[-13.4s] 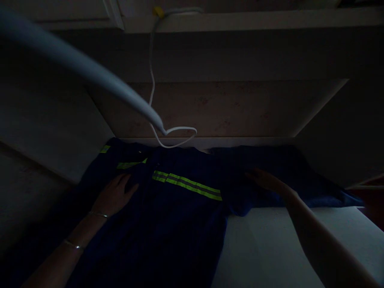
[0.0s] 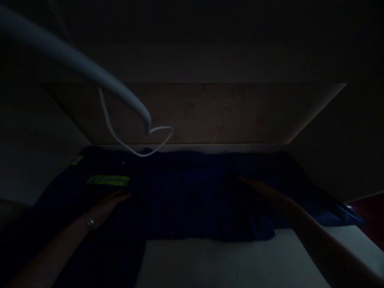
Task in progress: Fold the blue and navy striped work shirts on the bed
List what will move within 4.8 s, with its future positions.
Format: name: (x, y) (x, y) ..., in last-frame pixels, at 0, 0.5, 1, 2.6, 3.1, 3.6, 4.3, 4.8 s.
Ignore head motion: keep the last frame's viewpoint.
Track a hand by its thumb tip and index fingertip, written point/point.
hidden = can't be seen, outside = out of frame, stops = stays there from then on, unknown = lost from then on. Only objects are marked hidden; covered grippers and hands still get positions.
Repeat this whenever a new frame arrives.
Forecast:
navy work shirt with reflective stripes: (199, 196) (185, 194) (265, 185) (250, 196) (253, 191) stops
navy work shirt with reflective stripes: (96, 232) (96, 232) (96, 232) (96, 232) (96, 232) (96, 232) outside outside
left hand: (132, 190)/(131, 190) (146, 187)/(143, 185) (213, 187)/(211, 181) (225, 169)/(220, 162) (230, 216)/(223, 199) (140, 267)/(144, 242) (72, 190)/(78, 188) (53, 176)/(59, 171)
right hand: (239, 176)/(238, 182) (229, 175)/(227, 166) unknown

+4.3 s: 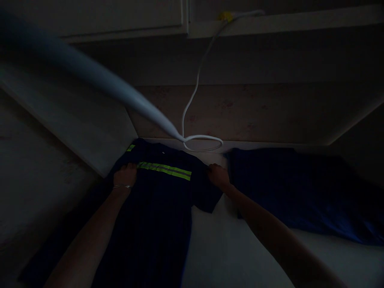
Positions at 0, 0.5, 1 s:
navy work shirt with reflective stripes: (153, 216) (161, 223) (171, 211)
left hand: (132, 169)/(133, 169) (125, 156)/(125, 153) (160, 154)/(160, 148)
right hand: (209, 170)/(209, 170) (242, 182)/(239, 183) (200, 164)/(203, 161)

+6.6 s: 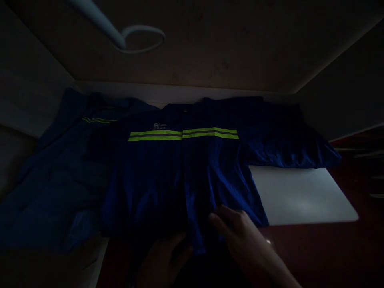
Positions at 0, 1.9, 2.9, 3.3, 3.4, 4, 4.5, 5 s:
navy work shirt with reflective stripes: (181, 178) (179, 182) (181, 174) (179, 172) (182, 175) (176, 172) (189, 170) (193, 171)
left hand: (187, 244)/(189, 230) (106, 151)/(107, 145) (101, 134)/(98, 135) unknown
right hand: (215, 222)/(218, 233) (133, 177)/(134, 180) (136, 164)/(136, 167) (124, 123)/(129, 120) (128, 124)/(132, 121) (161, 118)/(156, 117) (249, 143)/(243, 146) (271, 135)/(272, 137)

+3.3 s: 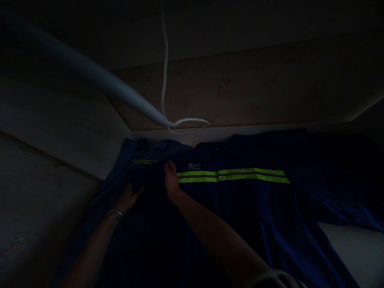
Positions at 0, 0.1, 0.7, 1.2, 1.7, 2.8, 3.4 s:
navy work shirt with reflective stripes: (221, 222) (222, 224) (221, 227) (238, 226) (237, 222) (248, 228) (243, 223)
right hand: (166, 167)/(168, 162) (168, 166)/(170, 162) (203, 165)/(196, 163) (316, 198)/(304, 199) (340, 178)/(340, 179) (270, 182)/(264, 170) (265, 162)/(265, 151)

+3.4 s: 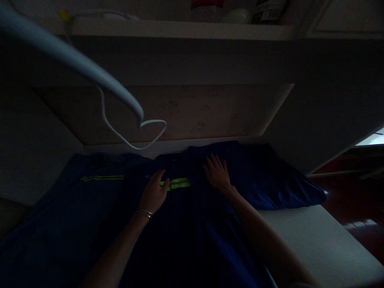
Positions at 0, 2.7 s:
navy work shirt with reflective stripes: (183, 224) (181, 241)
right hand: (205, 168)/(207, 160) (280, 234)/(278, 228)

